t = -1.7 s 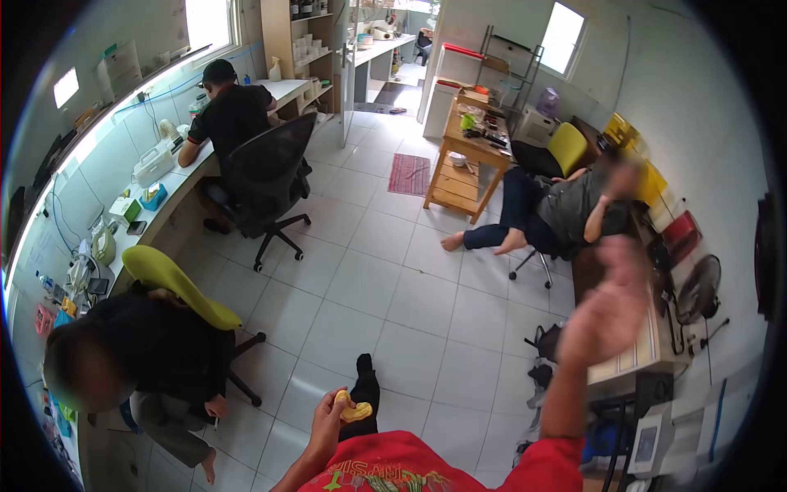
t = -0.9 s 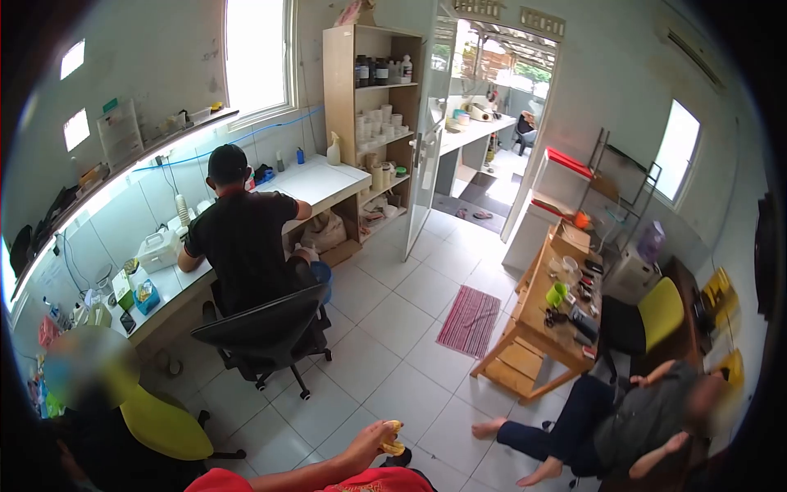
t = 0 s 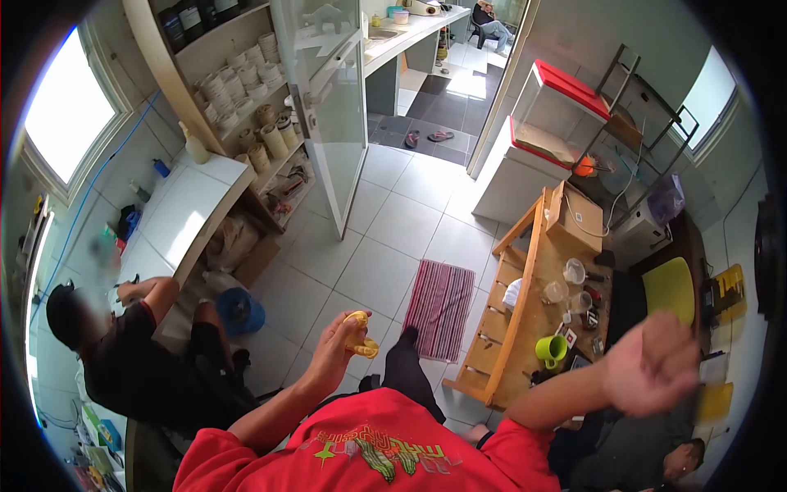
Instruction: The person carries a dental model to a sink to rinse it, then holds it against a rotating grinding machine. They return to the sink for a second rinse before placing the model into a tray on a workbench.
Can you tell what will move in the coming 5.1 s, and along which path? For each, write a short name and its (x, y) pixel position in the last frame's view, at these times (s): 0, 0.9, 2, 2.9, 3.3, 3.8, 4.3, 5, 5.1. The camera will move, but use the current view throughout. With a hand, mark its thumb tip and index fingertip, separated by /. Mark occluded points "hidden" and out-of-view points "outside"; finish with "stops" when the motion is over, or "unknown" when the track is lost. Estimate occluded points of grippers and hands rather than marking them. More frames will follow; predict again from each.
yellow dental model: (362, 336) (411, 118) (423, 44) (370, 49) stops
left hand: (355, 319)/(370, 317) (405, 104)/(406, 107) (423, 44)/(421, 43) (375, 48)/(371, 47) (377, 39)/(371, 38) (365, 22)/(361, 23) (360, 21)/(361, 22) stops
right hand: (675, 349)/(644, 357) (421, 112)/(417, 120) (424, 41)/(424, 42) (398, 34)/(397, 35) (366, 43)/(363, 41) (368, 32)/(369, 32) stops

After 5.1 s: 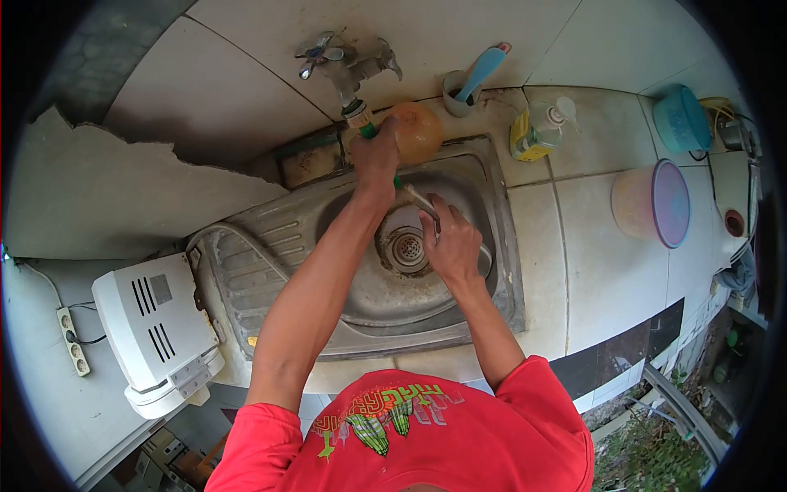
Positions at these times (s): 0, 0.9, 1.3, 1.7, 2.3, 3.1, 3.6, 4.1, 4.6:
long grey hose: (357, 320) (349, 316) (353, 315) (350, 313) (326, 312) stops
metal tap handle: (318, 54) (318, 54) (318, 54) (318, 54) (318, 54) (328, 70) (282, 107) (287, 107) (356, 49)
left hand: (393, 117)/(385, 139) (389, 115)/(382, 139) (382, 108)/(380, 136) (381, 115)/(376, 141) (383, 191)/(367, 166) (112, 350)/(118, 345) (132, 335)/(146, 322) (109, 363)/(115, 349) (239, 381)/(232, 375)
right hand: (422, 214)/(430, 197) (409, 195)/(417, 197) (401, 189)/(413, 183) (397, 187)/(408, 191) (427, 162)/(431, 149) (290, 70)/(337, 39) (277, 121)/(293, 99) (278, 121)/(312, 95) (341, 32)/(374, 17)

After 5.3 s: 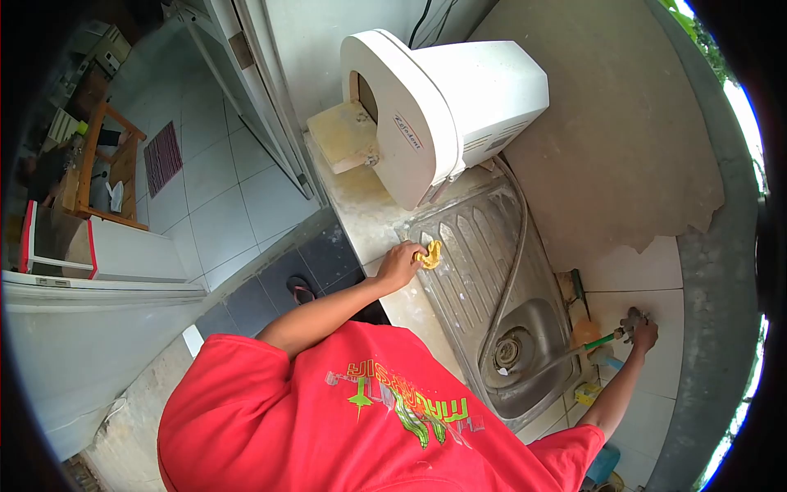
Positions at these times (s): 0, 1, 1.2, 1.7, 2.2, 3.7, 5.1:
yellow dental model: (429, 256) (427, 259) (404, 247) (342, 139) (350, 127) (358, 120) (357, 118)
left hand: (420, 264)/(423, 254) (417, 270)/(417, 259) (394, 262)/(393, 250) (333, 159)/(328, 145) (332, 142)/(336, 125) (339, 123)/(351, 114) (344, 119)/(354, 113)
right hand: (644, 317)/(645, 321) (584, 320)/(591, 314) (508, 319)/(512, 311) (395, 253)/(394, 242) (348, 162)/(353, 152) (347, 133)/(369, 125) (351, 124)/(369, 119)

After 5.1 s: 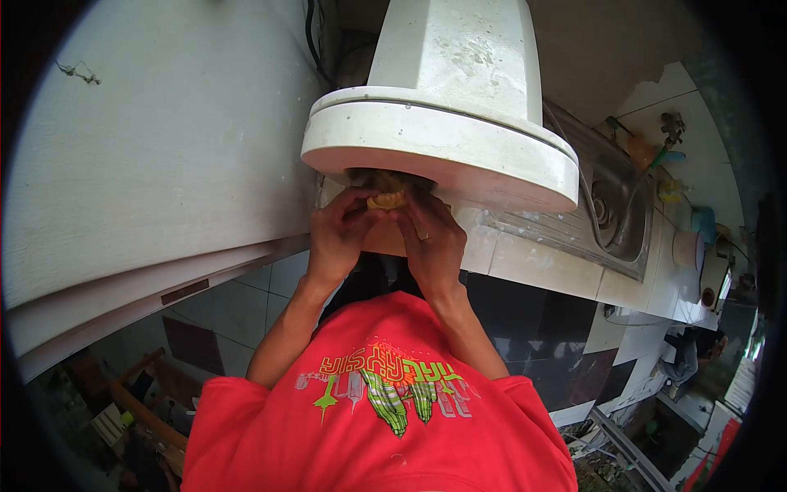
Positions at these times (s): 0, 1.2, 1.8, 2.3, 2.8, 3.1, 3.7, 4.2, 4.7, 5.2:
left hand: (379, 211)/(376, 193) (385, 217)/(378, 199) (376, 216)/(376, 199) (389, 222)/(384, 207) (390, 221)/(389, 203) (393, 219)/(391, 201) (386, 220)/(388, 201) stops
right hand: (398, 213)/(409, 188) (406, 214)/(411, 185) (402, 220)/(413, 194) (411, 221)/(417, 197) (416, 227)/(414, 194) stops

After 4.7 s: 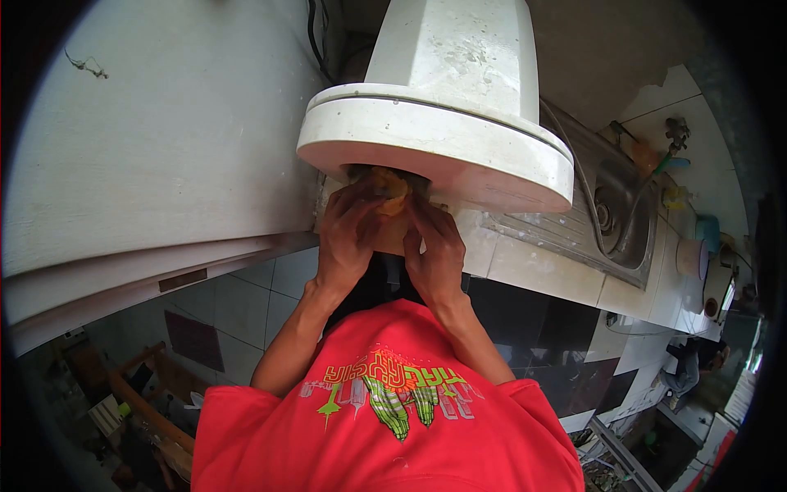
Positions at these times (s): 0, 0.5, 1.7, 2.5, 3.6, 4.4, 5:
left hand: (377, 219)/(381, 197) (381, 219)/(386, 200) (372, 212)/(381, 187) (365, 201)/(367, 189) (366, 194)/(369, 186) (366, 210)/(366, 203) (370, 208)/(373, 192)
right hand: (418, 227)/(411, 198) (417, 227)/(411, 197) (391, 217)/(413, 190) (401, 216)/(407, 193) (392, 214)/(404, 200) (405, 213)/(409, 192) (412, 209)/(411, 192)

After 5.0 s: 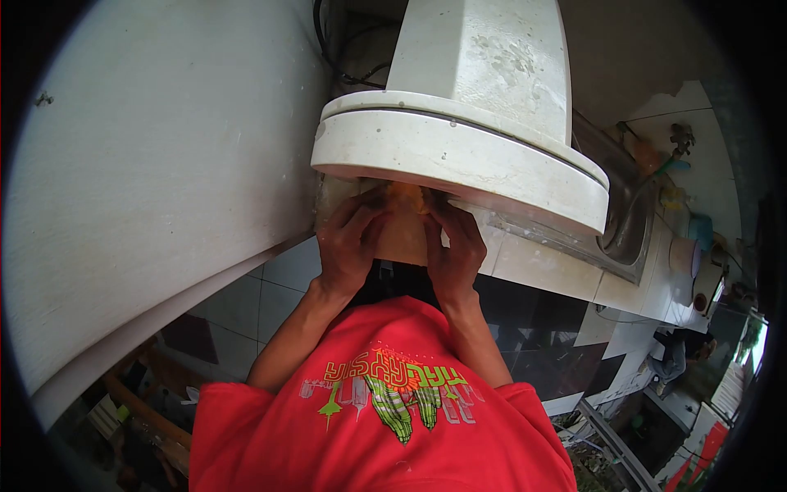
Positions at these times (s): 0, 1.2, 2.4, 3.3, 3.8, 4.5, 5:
left hand: (384, 215)/(389, 200) (381, 209)/(386, 193) (392, 221)/(388, 210) (388, 221)/(387, 205) (393, 229)/(383, 183) (393, 225)/(383, 179) (396, 227)/(375, 187)

